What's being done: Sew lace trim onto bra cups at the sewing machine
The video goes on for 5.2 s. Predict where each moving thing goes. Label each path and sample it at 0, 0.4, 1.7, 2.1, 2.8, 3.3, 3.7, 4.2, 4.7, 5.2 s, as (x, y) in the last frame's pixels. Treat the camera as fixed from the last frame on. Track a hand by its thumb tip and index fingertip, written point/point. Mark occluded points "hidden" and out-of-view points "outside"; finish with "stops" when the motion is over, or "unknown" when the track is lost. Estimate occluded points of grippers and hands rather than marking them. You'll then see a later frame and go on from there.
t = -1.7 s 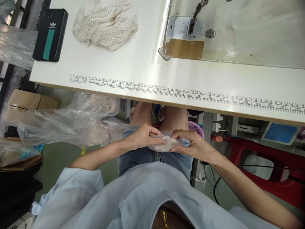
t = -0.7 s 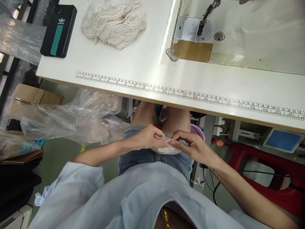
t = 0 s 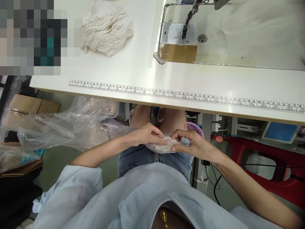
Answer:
sheer white lace bra cup: (164, 145) (166, 144) (172, 140) (173, 142) (172, 140) (164, 136) (163, 136) (165, 139) (160, 140) (161, 133)
left hand: (169, 145)/(165, 144) (171, 144)/(164, 146) (159, 144)/(161, 140) (163, 148)/(166, 142) (168, 143)/(165, 139) (155, 137)/(156, 143) (155, 141)/(157, 144) (158, 134)/(157, 132) (162, 138)/(159, 130) (157, 124)/(157, 127)
right hand: (170, 148)/(172, 143) (170, 147)/(171, 144) (186, 133)/(185, 133) (182, 137)/(181, 138) (178, 136)/(178, 139) (180, 139)/(178, 143) (180, 141)/(175, 145) (176, 133)/(174, 137) (169, 135)/(166, 136) (181, 132)/(173, 130)

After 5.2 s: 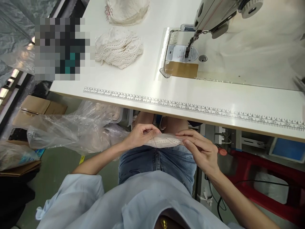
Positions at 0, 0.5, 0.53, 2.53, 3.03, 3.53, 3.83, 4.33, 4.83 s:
sheer white lace bra cup: (164, 141) (184, 142) (187, 140) (180, 146) (191, 129) (205, 107) (216, 90) stops
white bra cup with lace trim: hidden (126, 121) (123, 116) (104, 56) (105, 52) (99, 41) (105, 107) (147, 118) (155, 131)
left hand: (161, 131)/(160, 135) (138, 96)/(139, 103) (134, 86)/(135, 94) (171, 147)/(174, 142) (103, 39)/(108, 39) (100, 46)/(92, 43) (102, 80)/(102, 72) (139, 122)/(148, 116) (151, 141)/(157, 125)
right hand: (184, 141)/(176, 138) (211, 127)/(203, 133) (212, 127)/(204, 132) (185, 146)/(191, 149) unknown

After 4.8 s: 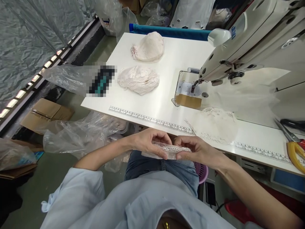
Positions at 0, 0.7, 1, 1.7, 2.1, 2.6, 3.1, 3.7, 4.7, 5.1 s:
white bra cup with lace trim: (169, 151) (174, 157) (177, 157) (178, 165) (176, 161) (172, 160) (174, 158) (173, 137) (168, 144) (169, 148)
left hand: (169, 161)/(172, 147) (174, 159)/(176, 148) (172, 160)/(172, 157) (168, 170)/(172, 166) (169, 160)/(170, 160) (166, 158)/(167, 158) (167, 159)/(167, 158) (178, 142)/(181, 129) (168, 139)/(166, 137) (165, 135)/(164, 138)
right hand: (176, 157)/(179, 153) (181, 159)/(182, 161) (184, 160)/(181, 162) (188, 165)/(188, 165) (185, 167)/(185, 169) (182, 164)/(183, 168) (184, 160)/(183, 161) (184, 132)/(179, 144) (181, 137)/(180, 146) (184, 144)/(181, 148)

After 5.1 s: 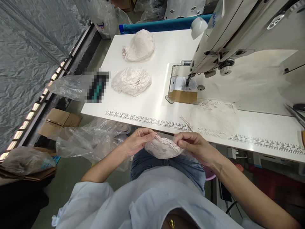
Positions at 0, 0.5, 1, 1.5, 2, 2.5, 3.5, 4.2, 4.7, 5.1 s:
white bra cup with lace trim: (163, 147) (160, 149) (167, 147) (179, 142) (177, 146) (187, 146) (199, 162) (192, 165) (193, 164) (196, 162)
left hand: (156, 134)/(156, 138) (157, 134)/(156, 137) (158, 133)/(155, 138) (182, 130)/(177, 135) (187, 140)/(182, 139) (195, 142)/(190, 142) (206, 161)/(201, 157) (196, 165)/(185, 161) (196, 165)/(191, 160) (195, 161)/(192, 159)
right hand: (176, 142)/(175, 146) (173, 154)/(173, 154) (184, 141)/(181, 140) (215, 139)/(209, 131) (191, 140)/(190, 145) (233, 163)/(224, 166) (208, 174)/(203, 157) (205, 175)/(205, 173) (206, 174)/(203, 170) (218, 179)/(213, 176)

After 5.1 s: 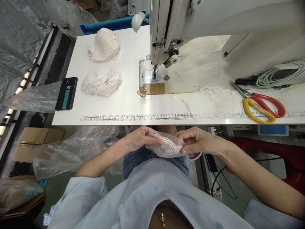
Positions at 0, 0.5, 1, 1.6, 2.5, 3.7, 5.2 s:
white bra cup with lace trim: (166, 145) (158, 148) (154, 137) (145, 97) (149, 88) (155, 76) (158, 142)
left hand: (164, 144)/(163, 143) (166, 144)/(166, 141) (163, 132)/(163, 131) (147, 80)/(149, 81) (147, 76)/(151, 80) unknown
right hand: (183, 154)/(182, 153) (170, 145)/(164, 134) (171, 128)/(162, 136) (157, 93)/(154, 97) (163, 79)/(157, 79) (160, 83)/(158, 83) (175, 142)/(174, 144)

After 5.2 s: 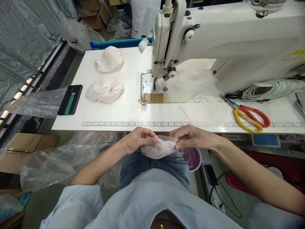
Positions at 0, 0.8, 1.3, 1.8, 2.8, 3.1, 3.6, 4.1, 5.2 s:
sheer white lace bra cup: (203, 109) (203, 109) (205, 106) (188, 150) (148, 154) (149, 157) (150, 156) (151, 155) (118, 110)
white bra cup with lace trim: (160, 148) (198, 151) (209, 161) (197, 159) (148, 155) (149, 158) (150, 157) (152, 156) (167, 157)
left hand: (161, 140)/(158, 140) (206, 131)/(200, 136) (220, 118)/(215, 116) (199, 150)/(195, 140) (146, 155)/(148, 145) (144, 155)/(149, 149) (151, 154)/(150, 147) (151, 156)/(151, 142) (167, 153)/(164, 153)
right hand: (176, 147)/(174, 150) (205, 156)/(201, 155) (223, 158)/(217, 160) (201, 150)/(196, 153) (150, 149)/(152, 150) (149, 151)/(151, 151) (151, 155)/(154, 150) (152, 150)/(156, 151) (174, 153)/(172, 154)

